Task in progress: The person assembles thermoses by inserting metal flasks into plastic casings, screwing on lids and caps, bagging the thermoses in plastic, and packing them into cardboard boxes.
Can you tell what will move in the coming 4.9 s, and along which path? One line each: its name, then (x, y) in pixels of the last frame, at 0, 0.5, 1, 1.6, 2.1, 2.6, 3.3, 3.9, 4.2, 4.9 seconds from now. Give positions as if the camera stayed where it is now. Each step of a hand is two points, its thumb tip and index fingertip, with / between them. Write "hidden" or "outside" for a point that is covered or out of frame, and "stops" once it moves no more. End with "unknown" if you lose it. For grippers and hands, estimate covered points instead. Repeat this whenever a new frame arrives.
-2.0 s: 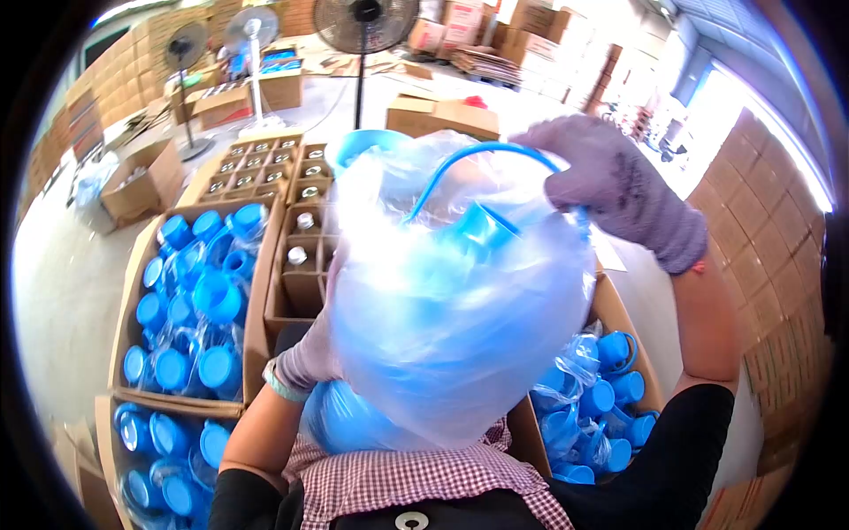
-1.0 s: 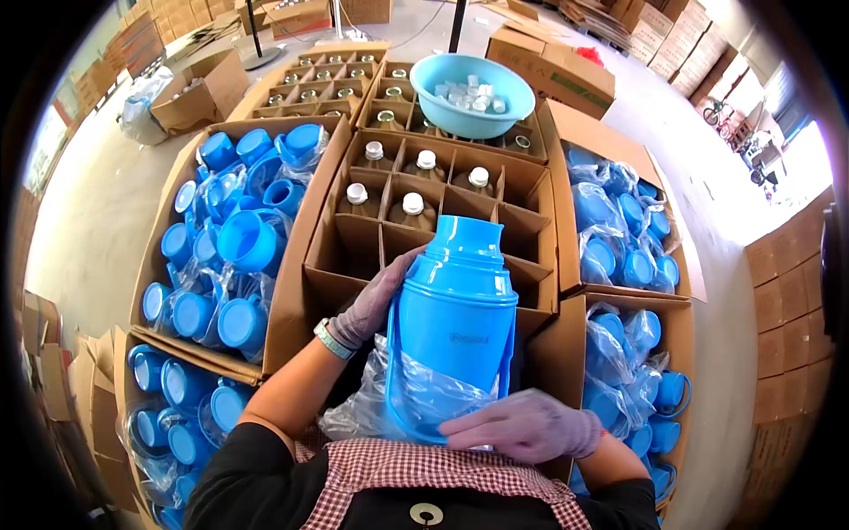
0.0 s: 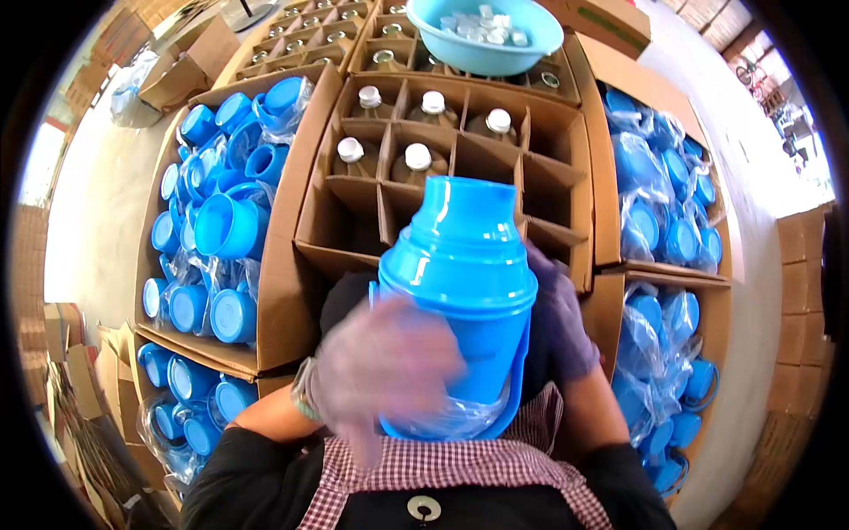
blue thermos casing with handle: (464, 355) (465, 352) (452, 356) (450, 353) (453, 347) (453, 347) (453, 347) (453, 347) (453, 347) (448, 366)
blue thermos shoulder lid: (462, 242) (463, 235) (467, 236) (461, 235) (386, 162) (305, 205) (345, 170) (407, 124) (466, 219) (467, 248)
silver flask with white stopper: (418, 164) (418, 164) (418, 164) (418, 164) (416, 163) (414, 162) (430, 195) (459, 258) (460, 292) (472, 176)
left hand: (357, 355)/(407, 257) (363, 397)/(441, 311) (352, 323)/(407, 251) (363, 169)/(402, 152) (314, 135)/(383, 108) (248, 195)/(295, 173) unknown
right hand: (559, 275)/(518, 239) (527, 304)/(521, 250) (561, 310)/(546, 233) (573, 308)/(546, 208) (452, 126)/(414, 98) (412, 169)/(410, 136) unknown

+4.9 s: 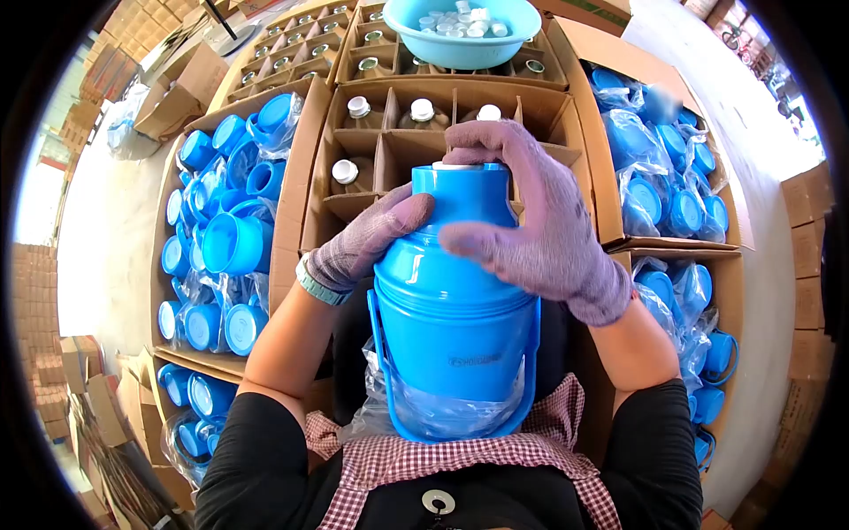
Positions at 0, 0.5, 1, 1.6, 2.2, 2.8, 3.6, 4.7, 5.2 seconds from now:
blue thermos casing with handle: (455, 358) (470, 355) (466, 354) (460, 477) outside (447, 472) outside (360, 319) (385, 351)
blue thermos shoulder lid: (454, 236) (467, 236) (472, 235) (499, 528) outside outside outside (168, 308) (165, 329)
silver flask with white stopper: (458, 167) (461, 169) (474, 149) hidden hidden hidden hidden hidden hidden
clear plastic bag: (424, 407) (424, 407) (436, 415) (419, 502) (366, 506) (378, 462) (355, 521) (465, 402) (496, 424)
left hand: (425, 199)/(467, 184) (452, 300)/(400, 193) (428, 201)/(450, 197) outside/(399, 415) outside/(435, 481) outside/(446, 421) outside/(387, 463) (231, 409)/(278, 364) (238, 435)/(282, 407)
right hand: (439, 243)/(459, 137) (510, 221)/(477, 162) (512, 342)/(489, 187) (519, 441)/(544, 343) outside (581, 491)/(608, 437) outside (571, 375)/(533, 342) (531, 422)/(527, 371)

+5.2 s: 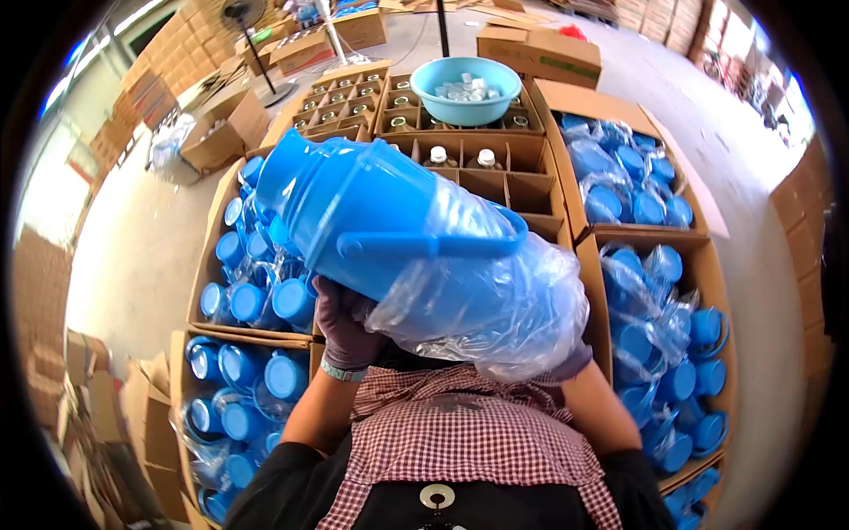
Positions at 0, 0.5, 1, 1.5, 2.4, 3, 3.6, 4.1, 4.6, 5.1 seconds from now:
blue thermos casing with handle: (418, 252) (416, 249) (411, 279) (483, 349) (671, 343) (696, 287) (684, 280) stops
blue thermos shoulder lid: (308, 185) (305, 187) (346, 210) (510, 377) (710, 415) (703, 275) (691, 273) stops
silver flask with white stopper: hidden hidden (312, 169) (541, 403) hidden hidden (696, 266) stops
clear plastic bag: (491, 291) (488, 292) (441, 343) (446, 333) (680, 349) (693, 273) (692, 262) stops
blue thermos casing with handle: hidden hidden hidden hidden hidden (651, 282) (654, 274) (656, 274) (662, 272) (741, 208)
clear plastic bag: hidden hidden hidden hidden hidden (650, 274) (651, 267) (652, 268) (658, 263) (742, 203)
blue thermos cup cap: hidden hidden hidden hidden hidden (665, 264) (669, 259) (672, 257) (676, 257) (789, 160)
left hand: (314, 277)/(354, 257) (314, 267)/(361, 240) (304, 300)/(333, 265) (387, 353)/(419, 290) (630, 506)/(655, 504) (380, 251)/(381, 242) (366, 245)/(364, 238) (371, 238)/(369, 234) (376, 245)/(377, 240) (423, 249)/(430, 230)
right hand: (521, 319)/(513, 285) (517, 317)/(509, 293) (536, 309)/(527, 291) (574, 464)/(601, 319) (695, 408)/(728, 388) (718, 281)/(710, 257) (662, 272)/(676, 242) (667, 267)/(676, 244) (658, 267)/(666, 275) (784, 191)/(785, 176)

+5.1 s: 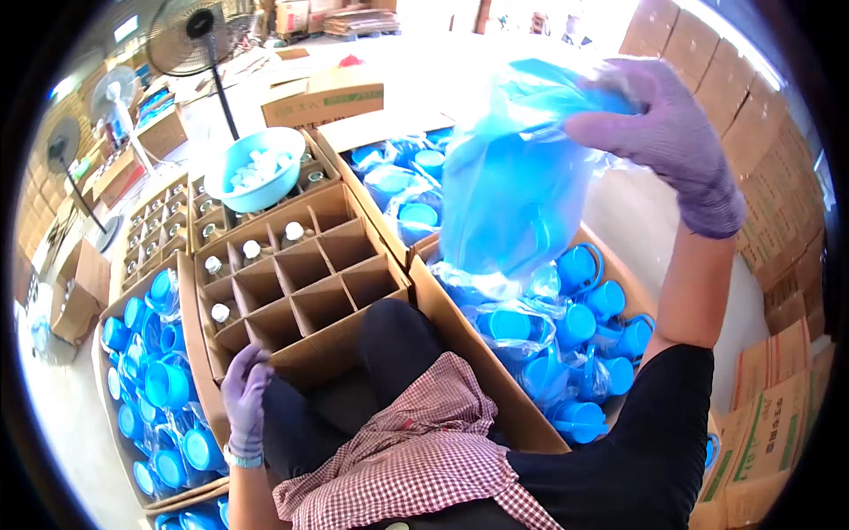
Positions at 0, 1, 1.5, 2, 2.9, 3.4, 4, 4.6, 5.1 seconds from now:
blue thermos casing with handle: (511, 192) (402, 393) (417, 406) (399, 368) (375, 377) (329, 377) (304, 337) (294, 328) (287, 324)
clear plastic bag: (511, 185) (381, 409) (400, 408) (376, 361) (358, 400) (338, 446) (283, 352) stops
blue thermos cup cap: (570, 93) (517, 328) (527, 371) (531, 224) stops
left hand: (258, 368)/(257, 345) (331, 404)/(340, 385) (397, 393)/(396, 333) (383, 331)/(366, 311) (332, 338)/(342, 321) (319, 466)/(303, 423) (226, 301)/(257, 299) (219, 319)/(238, 296) (221, 317)/(222, 289)
right hand: (566, 138)/(571, 113) (492, 283)/(474, 258) (541, 377)/(516, 306) (523, 213)/(541, 192) (469, 387)/(477, 377) (372, 434)/(351, 423) (319, 330)/(298, 302) (316, 289)/(318, 283) (301, 268)/(297, 268)

